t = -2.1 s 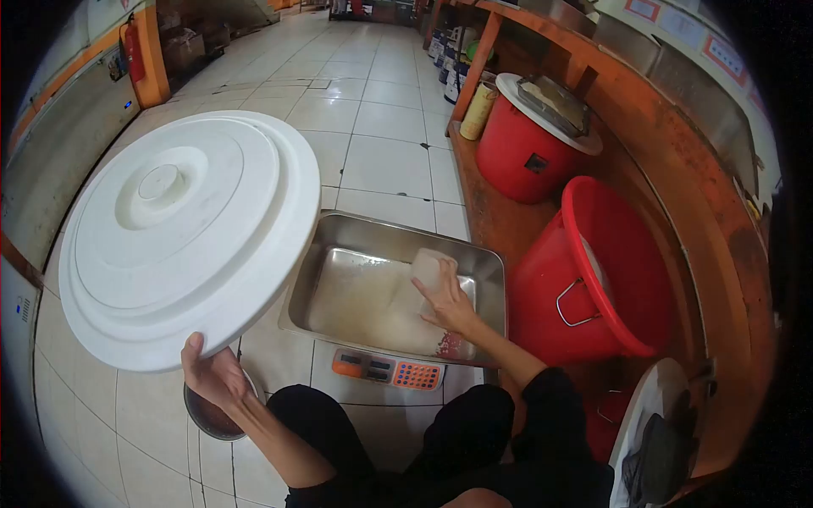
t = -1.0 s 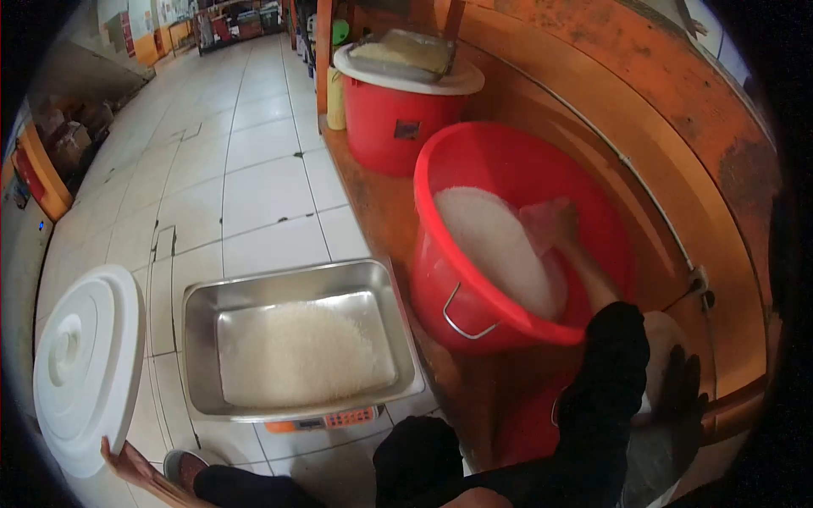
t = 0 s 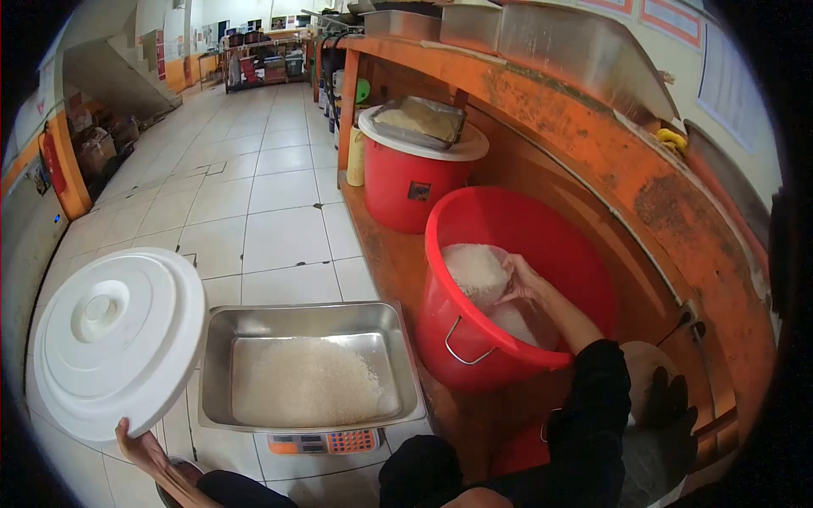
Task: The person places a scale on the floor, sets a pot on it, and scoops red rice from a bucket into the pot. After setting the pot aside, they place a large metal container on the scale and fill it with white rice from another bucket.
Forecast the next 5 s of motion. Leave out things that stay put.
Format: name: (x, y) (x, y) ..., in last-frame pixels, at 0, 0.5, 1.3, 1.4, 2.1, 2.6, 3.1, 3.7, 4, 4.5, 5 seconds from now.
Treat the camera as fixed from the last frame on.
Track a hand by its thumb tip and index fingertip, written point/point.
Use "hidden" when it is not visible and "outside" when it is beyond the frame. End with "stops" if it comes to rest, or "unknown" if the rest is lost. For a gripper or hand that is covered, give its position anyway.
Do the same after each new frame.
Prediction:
white round bucket lid: (118, 343) (125, 335) (99, 357) (101, 357) (132, 334) (116, 343) (112, 346) (103, 355) (98, 362) (90, 369) (101, 364)
translucent plastic measuring cup: (480, 274) (490, 213) (303, 337) (301, 332) (512, 222) (514, 298) (482, 300) (493, 231) (424, 234) (320, 340) (288, 328)
left hand: (119, 420)/(119, 408) (129, 416)/(125, 395) (118, 428)/(116, 405) (120, 426)/(118, 404) (129, 410)/(125, 395) (107, 424)/(108, 411) (112, 424)/(111, 412) (113, 422)/(112, 406) (113, 430)/(109, 412) stops
right hand: (504, 262)/(493, 265) (531, 208)/(506, 204) (314, 365)/(298, 326) (312, 362)/(289, 326) (530, 211)/(523, 209) (508, 315)/(512, 293) (481, 292)/(479, 293) (528, 227)/(513, 221) (469, 230)/(443, 221) (336, 334)/(340, 300) (307, 352)/(282, 317)

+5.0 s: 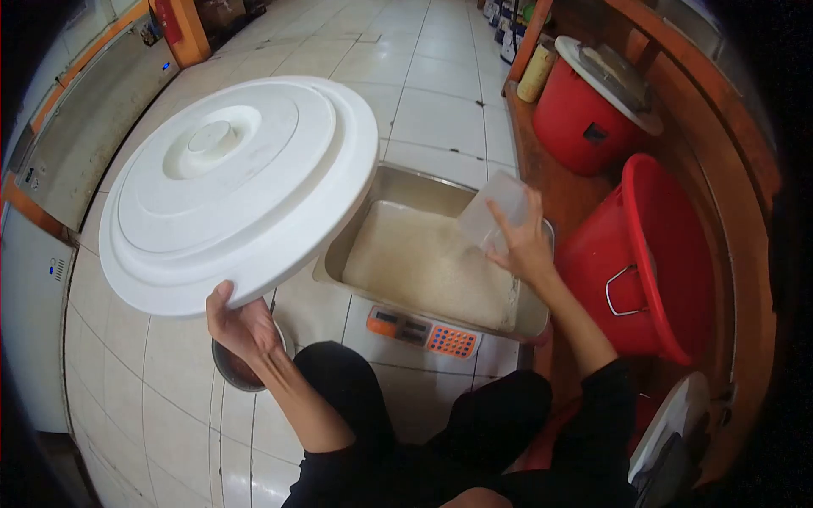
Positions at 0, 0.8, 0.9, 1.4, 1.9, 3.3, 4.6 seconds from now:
white round bucket lid: (236, 193) (232, 187) (234, 190) (238, 187) (237, 190) (240, 207) (254, 187)
translucent plastic measuring cup: (494, 212) (700, 284) (673, 304) (645, 316) (642, 248) (489, 243) (643, 320)
left hand: (225, 285)/(213, 254) (226, 290)/(211, 257) (226, 290)/(210, 258) (226, 294)/(204, 261) (222, 295)/(210, 263) (226, 292)/(224, 267) (205, 287)/(206, 268)
right hand: (498, 243)/(498, 198) (698, 267)/(700, 265) (676, 278)/(680, 276) (635, 293)/(633, 294) (660, 252)/(651, 253) (489, 276)/(488, 226) (633, 311)/(630, 308)

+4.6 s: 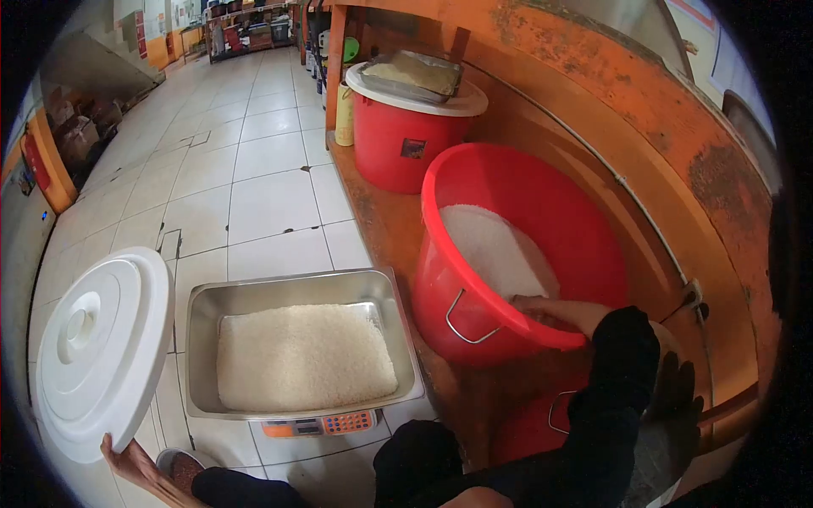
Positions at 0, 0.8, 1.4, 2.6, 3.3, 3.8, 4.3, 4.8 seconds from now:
white round bucket lid: (104, 352) (99, 355) (82, 372) (103, 356) (106, 343) (98, 353) (88, 364) (85, 384)
translucent plastic measuring cup: (525, 311) (488, 220) (308, 276) (518, 185) (502, 287) (490, 204) (320, 275) (287, 302)
left hand: (102, 435)/(101, 420) (104, 433)/(101, 417) (100, 439)/(94, 416) (106, 437)/(100, 420) (102, 430)/(100, 415) (107, 430)/(101, 411) (99, 439)/(93, 416) (98, 452)/(95, 430)
right hand: (506, 311)/(505, 308) (524, 212)/(501, 214) (330, 259)/(341, 243) (530, 161)/(530, 158) (487, 287)/(489, 291) (525, 187)/(501, 191) (334, 256)/(333, 218) (297, 302)/(281, 262)

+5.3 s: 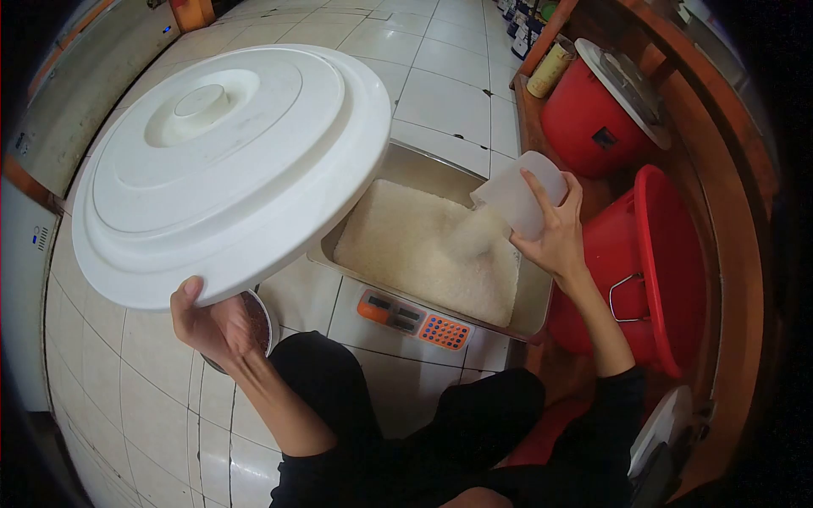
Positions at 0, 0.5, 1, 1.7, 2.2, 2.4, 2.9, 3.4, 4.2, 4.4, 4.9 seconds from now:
white round bucket lid: (230, 174) (235, 172) (246, 172) (234, 176) (248, 172) (250, 170) (244, 173) (248, 172) (240, 175) (239, 174) (246, 166)
translucent plastic measuring cup: (520, 197) (490, 264) (511, 229) (496, 262) (524, 242) (527, 237) (499, 258) (505, 247) (498, 249) (500, 246) (516, 238)
right hand: (520, 229)/(531, 173) (491, 268)/(502, 245) (537, 228)/(522, 219) (503, 259)/(511, 236) (546, 242)/(526, 234) (553, 233)/(534, 226) (517, 256)/(525, 231) (533, 244)/(524, 236) (521, 245)/(525, 221) (524, 241)/(527, 219) (546, 231)/(538, 219)

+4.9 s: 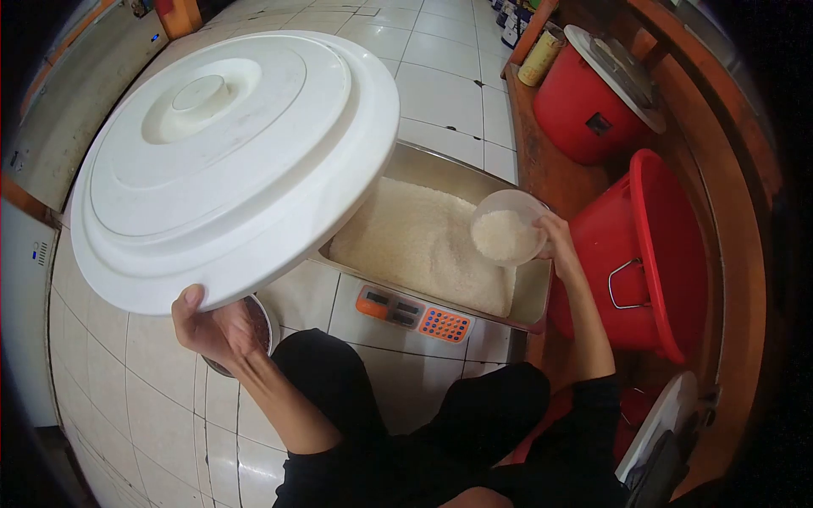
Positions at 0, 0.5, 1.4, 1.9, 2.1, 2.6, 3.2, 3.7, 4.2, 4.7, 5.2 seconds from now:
white round bucket lid: (232, 170) (313, 122) (328, 130) (336, 134) (392, 132) (668, 209) (712, 257) (661, 149) stops
translucent plastic measuring cup: (509, 227) (727, 215) (665, 195) (705, 242) (665, 263) hidden hidden hidden hidden hidden hidden
left hand: (192, 292)/(187, 247) (225, 305)/(206, 226) unknown
right hand: (540, 220)/(532, 207) (750, 245)/(739, 240) (689, 219)/(700, 200) (726, 250)/(709, 249) (723, 264)/(722, 255) (725, 345)/(730, 316) (623, 382)/(619, 373) (446, 256)/(448, 241) (478, 231)/(479, 236) (474, 218)/(481, 228) (587, 217)/(586, 228)

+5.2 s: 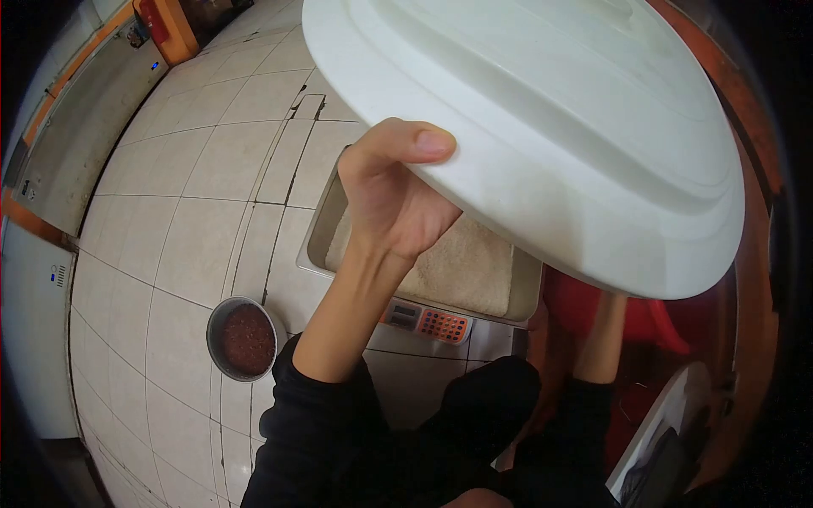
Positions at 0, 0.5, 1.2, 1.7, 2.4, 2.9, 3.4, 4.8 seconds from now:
white round bucket lid: (527, 124) (553, 137) (538, 138) (540, 142) (679, 199) (684, 255) (677, 254) (659, 232)
left hand: (416, 136)/(482, 100) (453, 148)/(515, 105) (445, 157)/(505, 139) (444, 158)/(510, 134) (613, 225)/(624, 192) (654, 249)/(646, 244) (659, 263)/(626, 263) (332, 201)/(317, 194)
right hand: (563, 209)/(563, 220) (653, 241)/(653, 246) (456, 231)/(457, 228) (514, 227)/(508, 222) (664, 386)/(674, 380) (629, 380)/(635, 378) (532, 345)/(537, 338) (542, 289)/(556, 277)

